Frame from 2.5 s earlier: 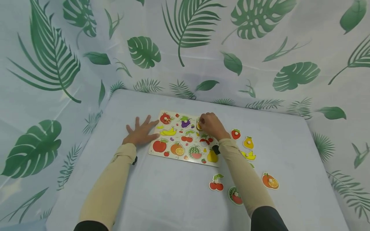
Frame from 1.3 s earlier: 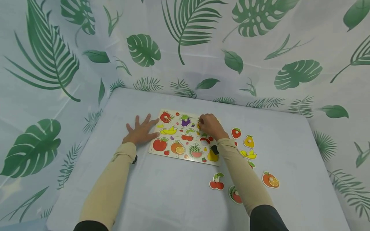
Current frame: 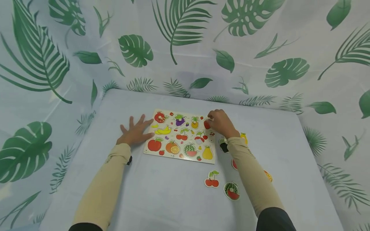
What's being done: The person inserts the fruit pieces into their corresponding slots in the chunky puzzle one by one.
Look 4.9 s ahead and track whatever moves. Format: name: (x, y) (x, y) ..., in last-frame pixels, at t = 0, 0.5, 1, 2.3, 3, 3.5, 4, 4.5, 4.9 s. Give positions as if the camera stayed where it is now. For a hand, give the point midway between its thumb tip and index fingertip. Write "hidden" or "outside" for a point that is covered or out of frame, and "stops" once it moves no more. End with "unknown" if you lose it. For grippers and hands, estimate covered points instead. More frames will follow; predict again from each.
strawberry puzzle piece: (229, 131) (229, 131) (229, 131) (229, 131) (226, 127) (217, 124) (207, 123) stops
right hand: (214, 119) (228, 119) (238, 121) (234, 130) (231, 126) (223, 123) (214, 122) stops

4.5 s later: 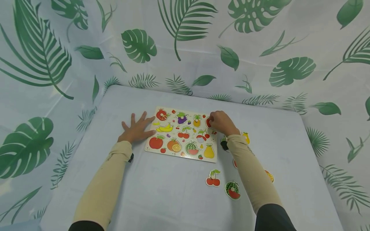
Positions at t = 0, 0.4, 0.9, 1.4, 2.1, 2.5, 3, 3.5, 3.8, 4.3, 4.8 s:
right hand: (216, 121) (216, 121) (215, 121) (215, 121) (215, 121) (218, 121) (232, 125) (244, 132) (249, 139) (247, 149) (247, 151)

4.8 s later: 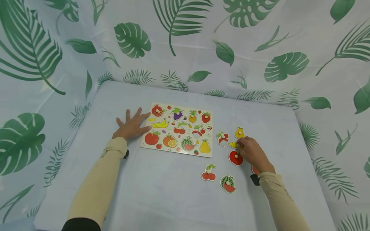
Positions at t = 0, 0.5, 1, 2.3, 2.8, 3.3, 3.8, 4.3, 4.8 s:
banana puzzle piece: (236, 145) (237, 145) (236, 143) (206, 129) (194, 127) (178, 124) (163, 123) (156, 123) (157, 123)
right hand: (242, 147) (242, 147) (242, 145) (212, 129) (201, 127) (185, 124) (171, 121) (164, 120) (165, 122)

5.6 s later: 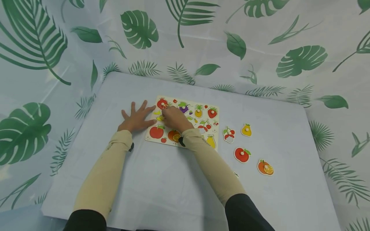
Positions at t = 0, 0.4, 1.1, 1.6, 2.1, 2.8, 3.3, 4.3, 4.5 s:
right hand: (170, 118) (170, 118) (174, 118) (185, 119) (198, 120) (221, 131) (222, 146) (217, 170) (218, 170)

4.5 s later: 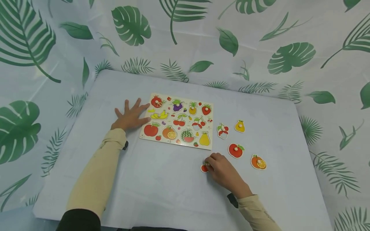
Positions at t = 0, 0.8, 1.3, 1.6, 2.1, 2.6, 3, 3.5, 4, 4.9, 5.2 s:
cherry puzzle piece: (207, 166) (207, 164) (205, 153) (203, 144) (196, 132) (183, 123) (180, 121) stops
right hand: (213, 166) (212, 164) (210, 153) (209, 144) (201, 132) (188, 122) (185, 119) (184, 120) stops

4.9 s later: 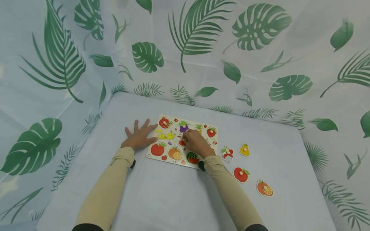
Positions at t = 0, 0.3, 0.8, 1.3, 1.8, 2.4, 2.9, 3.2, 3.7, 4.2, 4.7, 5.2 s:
red and white lychee puzzle piece: (227, 153) (227, 153) (227, 153) (227, 153) (227, 153) (227, 153) (228, 153) (228, 153) (227, 152) (225, 151) (223, 149) (217, 146)
right hand: (189, 140) (189, 141) (194, 139) (208, 141) (219, 143) (230, 146) (233, 150) (233, 152) (233, 152) (231, 150) (229, 148) (222, 146)

